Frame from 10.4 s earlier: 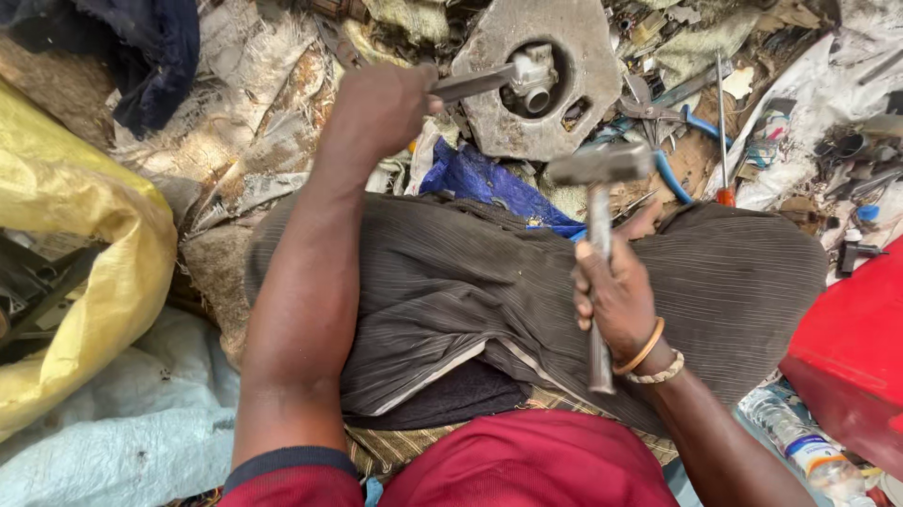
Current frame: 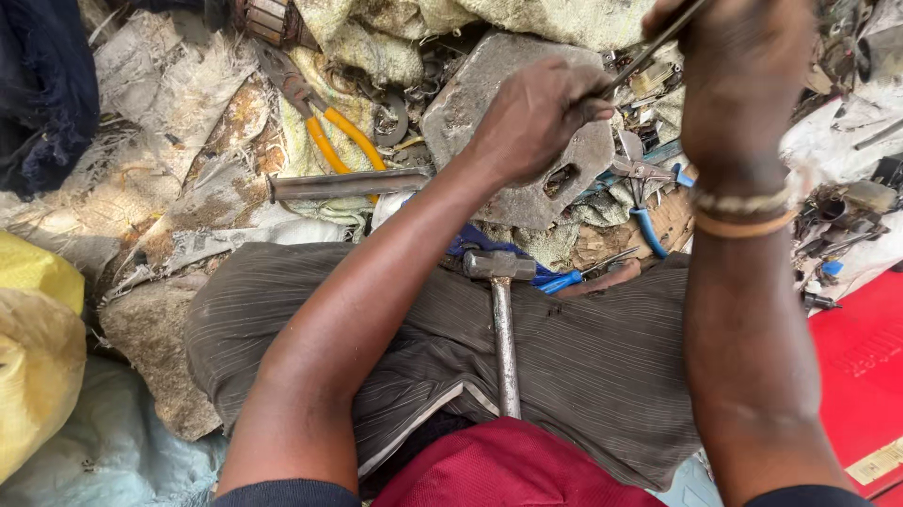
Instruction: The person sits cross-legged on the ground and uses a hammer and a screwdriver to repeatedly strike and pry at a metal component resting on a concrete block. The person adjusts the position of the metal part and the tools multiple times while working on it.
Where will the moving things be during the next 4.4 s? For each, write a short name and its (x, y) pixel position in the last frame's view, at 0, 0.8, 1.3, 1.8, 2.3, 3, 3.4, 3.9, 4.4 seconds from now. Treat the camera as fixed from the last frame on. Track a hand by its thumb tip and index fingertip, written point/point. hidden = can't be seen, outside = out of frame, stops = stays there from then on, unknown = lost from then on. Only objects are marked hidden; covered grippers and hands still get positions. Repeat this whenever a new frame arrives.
long screwdriver with red-orange handle: hidden (666, 76) (643, 68) (656, 76) (660, 78) (603, 100) (658, 155) (665, 149) (757, 154)
small silver metal component: hidden hidden hidden (535, 134) (535, 136) (511, 141) stops
left hand: (612, 111)/(605, 104) (530, 137)/(538, 117) (528, 127)/(544, 114) (525, 142)/(539, 131) (524, 142)/(538, 138) (525, 113)/(511, 110) (92, 357)/(18, 342) (121, 473)/outside (410, 162)/(368, 112)

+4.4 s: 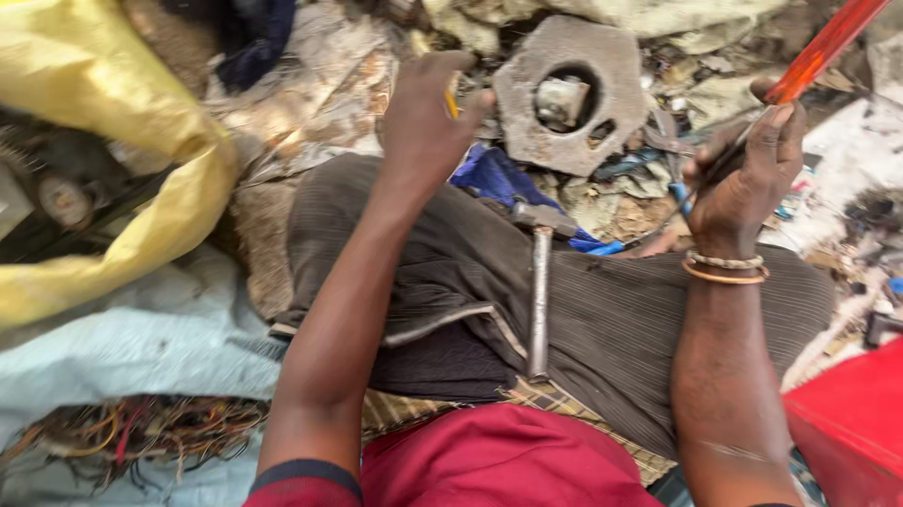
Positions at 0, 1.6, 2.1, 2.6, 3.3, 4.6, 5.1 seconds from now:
long screwdriver with red-orange handle: (769, 110) hidden hidden (668, 31) (684, 37) (684, 39) (694, 32)
small silver metal component: (562, 100) (577, 108) (577, 109) (576, 98) (577, 105) stops
left hand: (480, 102)/(456, 62) (581, 125)/(606, 113) (581, 121)/(601, 107) (575, 129)/(594, 120) (575, 132)/(592, 124) (569, 135)/(595, 132) (575, 129)/(596, 124)

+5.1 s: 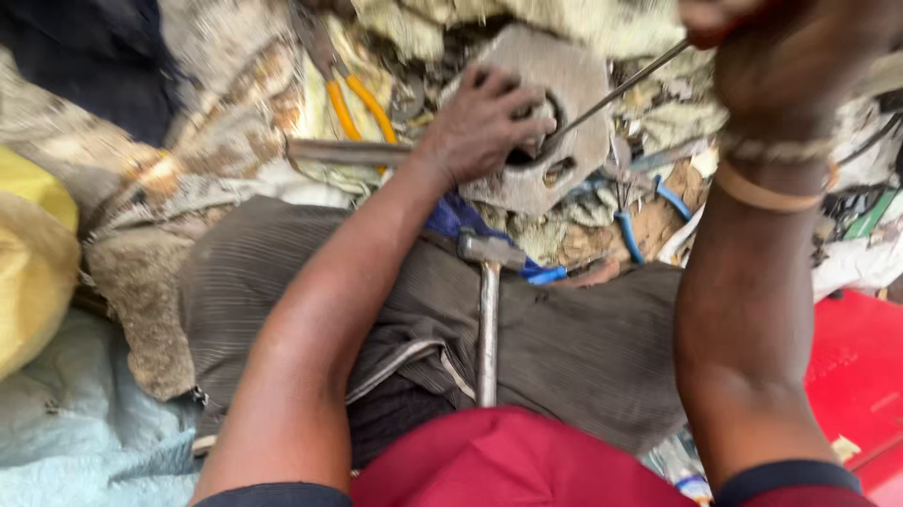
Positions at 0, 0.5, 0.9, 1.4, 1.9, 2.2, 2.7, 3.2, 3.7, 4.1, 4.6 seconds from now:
long screwdriver with red-orange handle: (679, 81) (693, 77) (704, 73) (689, 70) (683, 66) (679, 58) (669, 51) (660, 43) (635, 65) (645, 81) (644, 82)

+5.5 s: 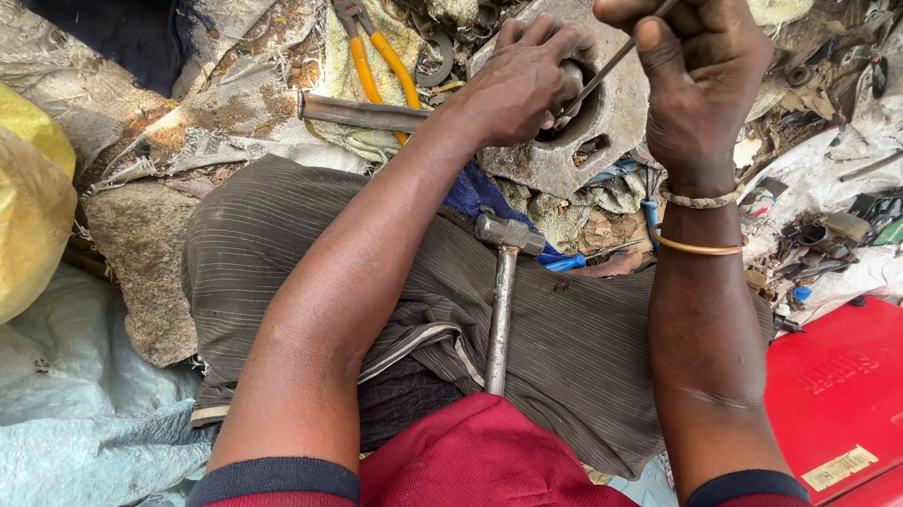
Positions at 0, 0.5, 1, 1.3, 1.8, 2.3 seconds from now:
long screwdriver with red-orange handle: (642, 32) (768, 159) (770, 125) (766, 123) (764, 114) (784, 122)
left hand: (549, 101)/(564, 110) (553, 109)/(566, 112) (545, 124)/(557, 110) (545, 127)/(557, 109) (328, 6)/outside (242, 95)/(242, 32)
right hand: (643, 17)/(648, 3) (741, 162)/(744, 151) (732, 146)/(739, 130) (727, 149)/(729, 132) (732, 134)/(736, 116) (758, 146)/(795, 103)

